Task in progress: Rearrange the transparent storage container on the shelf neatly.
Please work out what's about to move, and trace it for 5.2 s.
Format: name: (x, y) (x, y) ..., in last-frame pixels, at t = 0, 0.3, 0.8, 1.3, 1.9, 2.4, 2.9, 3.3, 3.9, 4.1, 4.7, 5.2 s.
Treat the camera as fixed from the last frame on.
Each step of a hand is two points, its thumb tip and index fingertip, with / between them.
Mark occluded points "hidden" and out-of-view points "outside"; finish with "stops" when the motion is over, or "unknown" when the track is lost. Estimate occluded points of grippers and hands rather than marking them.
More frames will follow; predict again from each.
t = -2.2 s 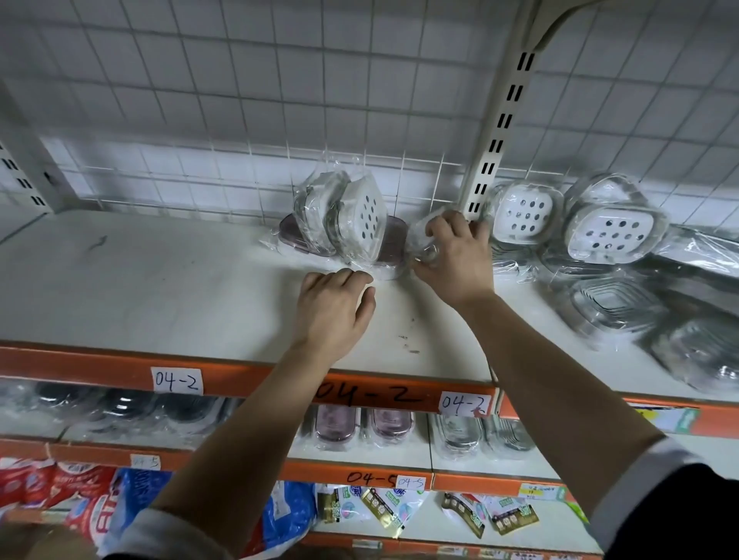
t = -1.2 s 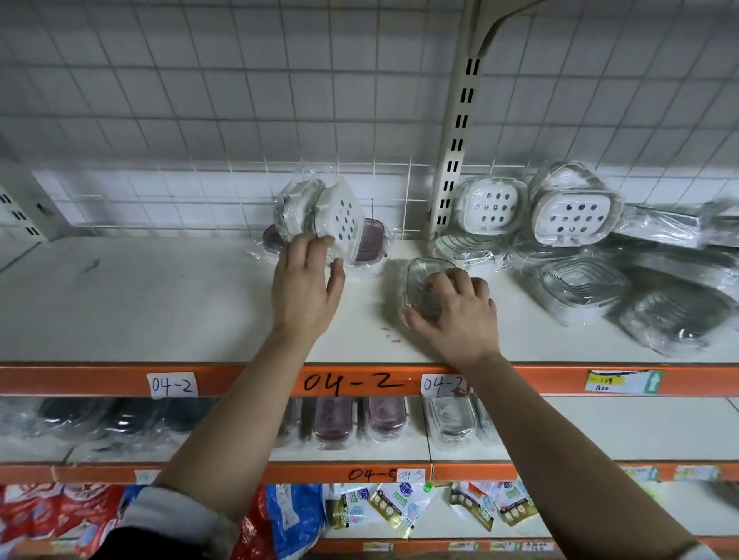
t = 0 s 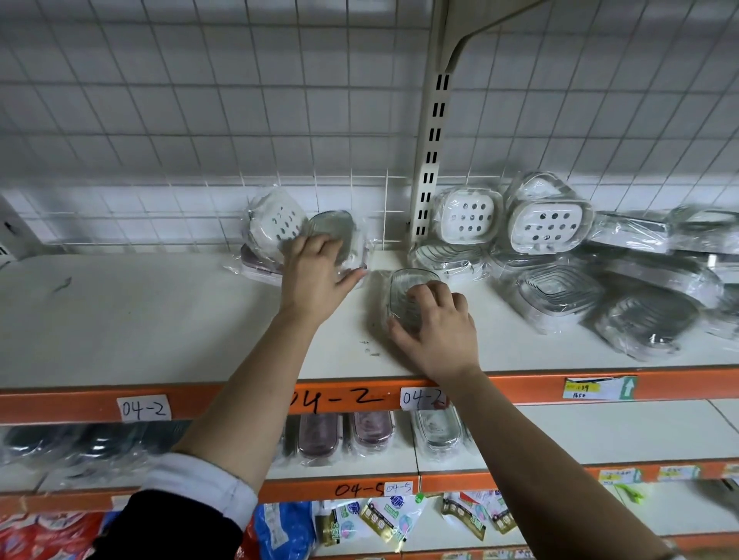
clear green soap box in plastic wrap: (412, 298) (410, 297) (447, 312) (612, 421) (580, 488) (541, 450) (514, 416) (504, 411) (504, 422) stops
clear green soap box in plastic wrap: (337, 238) (338, 240) (349, 277) (458, 387) (474, 478) (443, 403) (437, 424) stops
clear green soap box in plastic wrap: (276, 223) (276, 223) (276, 223) (276, 223) (276, 223) (276, 223) (276, 223) (276, 223) (276, 223) (276, 223) (276, 223) (236, 231)
left hand: (361, 269)/(334, 243) (351, 263)/(340, 251) (370, 300)/(335, 277) (514, 436)/(452, 389) (517, 516)/(470, 493) (472, 422)/(441, 410) (457, 454)/(450, 435) (466, 476)/(463, 480) (500, 523)/(487, 524) (466, 486)/(452, 483) (262, 313)/(258, 303) (259, 274)/(251, 244)
right hand: (389, 320)/(414, 295) (383, 321)/(417, 294) (434, 327)/(453, 306) (604, 461)/(595, 410) (567, 517)/(577, 491) (527, 472)/(539, 453) (499, 433)/(514, 424) (498, 436)/(506, 408) (588, 499)/(582, 477) (571, 458)/(564, 441) (361, 313)/(358, 297) (345, 302)/(345, 292)

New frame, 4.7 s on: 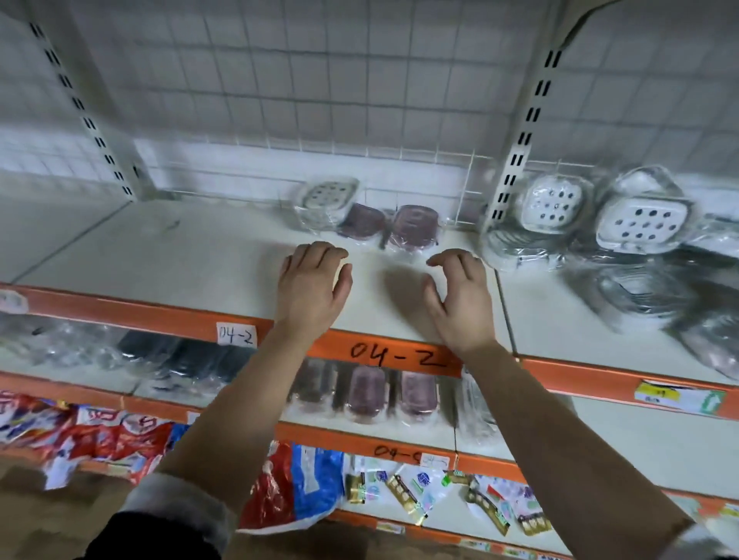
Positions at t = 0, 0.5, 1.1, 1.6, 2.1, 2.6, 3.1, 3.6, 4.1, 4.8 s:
clear green soap box in plastic wrap: (326, 201) (327, 193) (356, 200) (356, 196) (357, 205) (377, 207) (396, 214) (394, 219) (393, 216) (426, 248)
clear green soap box in plastic wrap: (551, 204) (551, 204) (551, 204) (551, 204) (551, 204) (551, 204) (552, 195) (552, 204) (567, 204) (537, 253)
left hand: (343, 266)/(339, 258) (338, 235)/(334, 206) (355, 231)/(338, 215) (330, 211)/(329, 194) (349, 222)/(339, 194) (396, 234)/(377, 218) (423, 234)/(396, 227) (421, 237)/(391, 225) (420, 234)/(399, 218) (445, 275)/(428, 249)
right hand: (432, 280)/(432, 265) (415, 270)/(416, 261) (421, 270)/(422, 262) (424, 269)/(423, 263) (424, 269)/(423, 262) (486, 253)/(487, 244) (513, 208)/(516, 180) (528, 231)/(527, 195) (541, 218)/(554, 190) (523, 282)/(552, 266)

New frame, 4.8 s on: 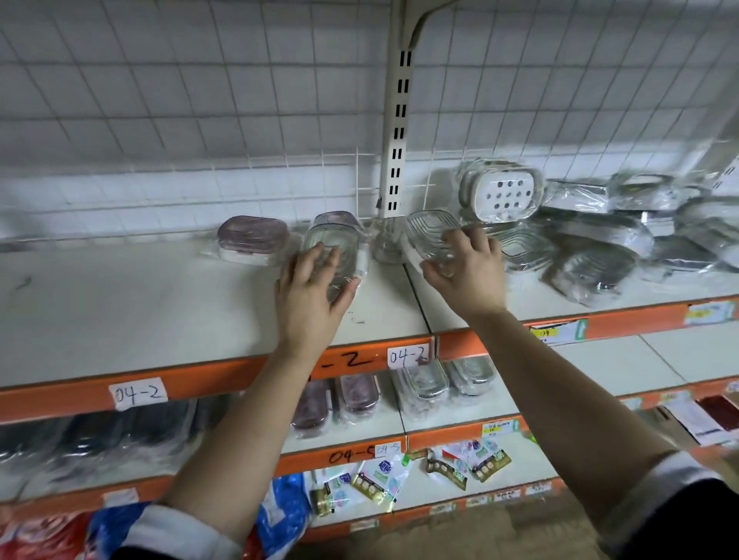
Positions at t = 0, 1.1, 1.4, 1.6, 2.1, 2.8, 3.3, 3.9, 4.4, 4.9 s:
clear green soap box in plastic wrap: (333, 253) (522, 432) (511, 433) (521, 425) (545, 405) (516, 369) (485, 331) stops
clear green soap box in plastic wrap: (434, 237) (626, 407) (592, 405) (580, 395) (590, 393) (575, 379) (559, 372) (522, 340) (521, 334) (518, 330)
left hand: (355, 276)/(334, 254) (571, 467)/(522, 432) (551, 460)/(510, 432) (555, 450)/(519, 424) (569, 422)/(540, 405) (541, 399)/(525, 385) (510, 355)/(489, 339) (525, 393)/(509, 384) (523, 393)/(508, 387) (582, 425)/(568, 416)
right hand: (427, 266)/(448, 247) (639, 448)/(639, 419) (597, 431)/(599, 412) (579, 417)/(592, 402) (587, 409)/(597, 397) (574, 397)/(578, 384) (561, 396)/(563, 381) (528, 367)/(526, 345) (530, 378)/(533, 349) (595, 405)/(584, 387)

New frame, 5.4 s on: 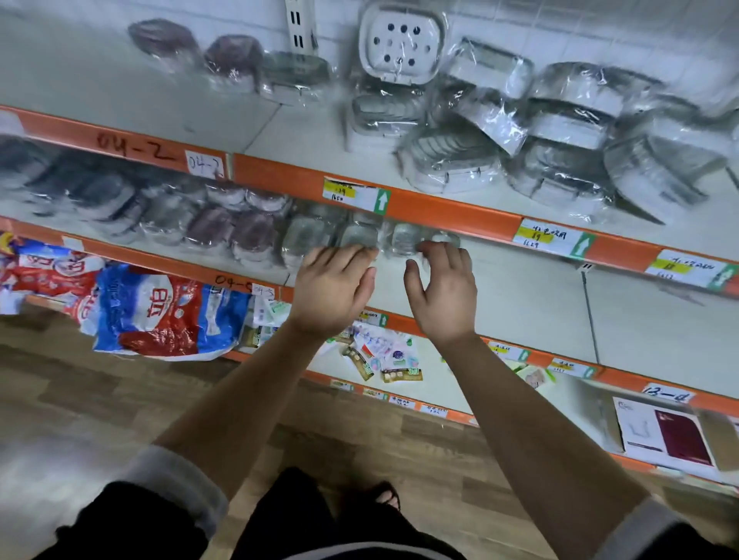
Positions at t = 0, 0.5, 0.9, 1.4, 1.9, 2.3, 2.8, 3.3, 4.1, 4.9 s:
purple soap box in plastic wrap: (163, 42) (163, 42) (163, 42) (163, 42) (159, 35) (163, 42) (142, 65) (77, 118) (161, 236) (190, 210)
purple soap box in plastic wrap: (233, 60) (233, 60) (233, 60) (229, 55) (224, 74) (225, 77) (209, 96) (178, 155) (211, 253) (228, 230)
left hand: (370, 264)/(371, 252) (275, 163)/(278, 146) (175, 86)/(180, 74) (162, 61)/(161, 42) (178, 66)/(170, 29) (182, 63)/(171, 41) (156, 78)/(150, 67) (77, 137)/(66, 121) (168, 250)/(153, 245) (188, 249)/(190, 241)
right hand: (415, 262)/(420, 253) (345, 165)/(349, 153) (241, 104)/(245, 86) (203, 82)/(218, 50) (192, 86)/(229, 79) (195, 88)/(224, 70) (181, 105)/(203, 80) (145, 185)/(183, 162) (195, 267)/(219, 260) (218, 242)/(239, 241)

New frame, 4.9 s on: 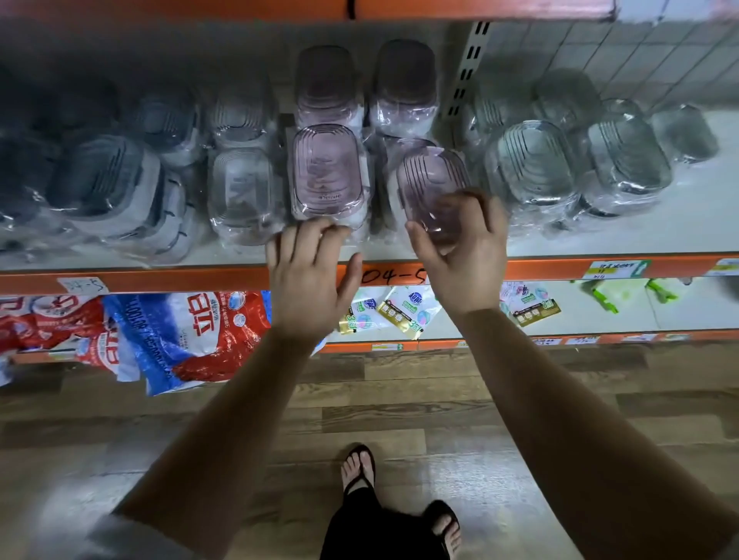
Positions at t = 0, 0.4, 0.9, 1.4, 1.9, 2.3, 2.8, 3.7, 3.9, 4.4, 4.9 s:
purple soap box in plastic wrap: (431, 193) (415, 155) (432, 172) stops
left hand: (355, 250)/(340, 233) (354, 275)/(351, 284) (431, 300)/(416, 309) outside/(709, 370) unknown
right hand: (413, 222)/(437, 208) (400, 179)/(422, 153) (492, 261)/(499, 237) outside unknown

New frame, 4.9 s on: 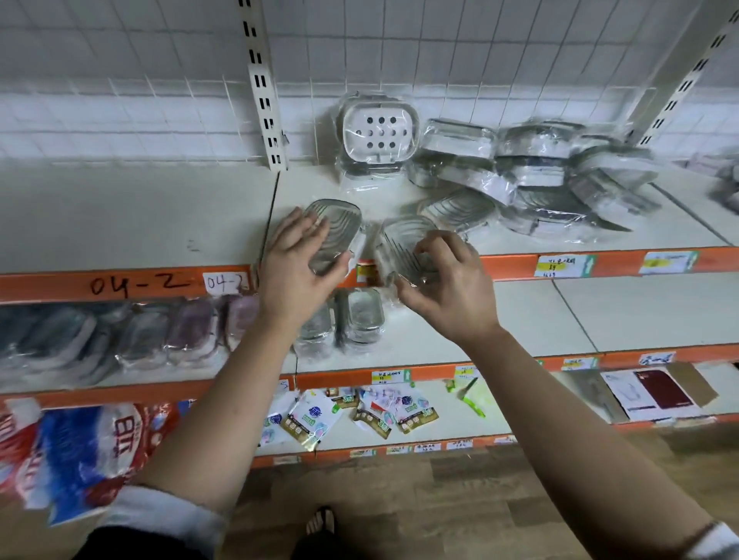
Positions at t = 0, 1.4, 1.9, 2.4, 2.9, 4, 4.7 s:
clear green soap box in plastic wrap: (331, 233) (419, 345) (411, 324) stops
clear green soap box in plastic wrap: (408, 251) (469, 351) (460, 338) (450, 321) stops
left hand: (346, 254)/(324, 228) (435, 364)/(416, 345) (433, 343)/(410, 322) (431, 355)/(420, 336) (455, 366)/(441, 348) (375, 217)/(359, 204) (357, 118)/(353, 88)
right hand: (397, 282)/(419, 256) (463, 368)/(474, 355) (452, 356)/(461, 342) (447, 339)/(449, 323) (484, 355)/(484, 340) (461, 209)/(457, 193) (411, 192)/(416, 183)

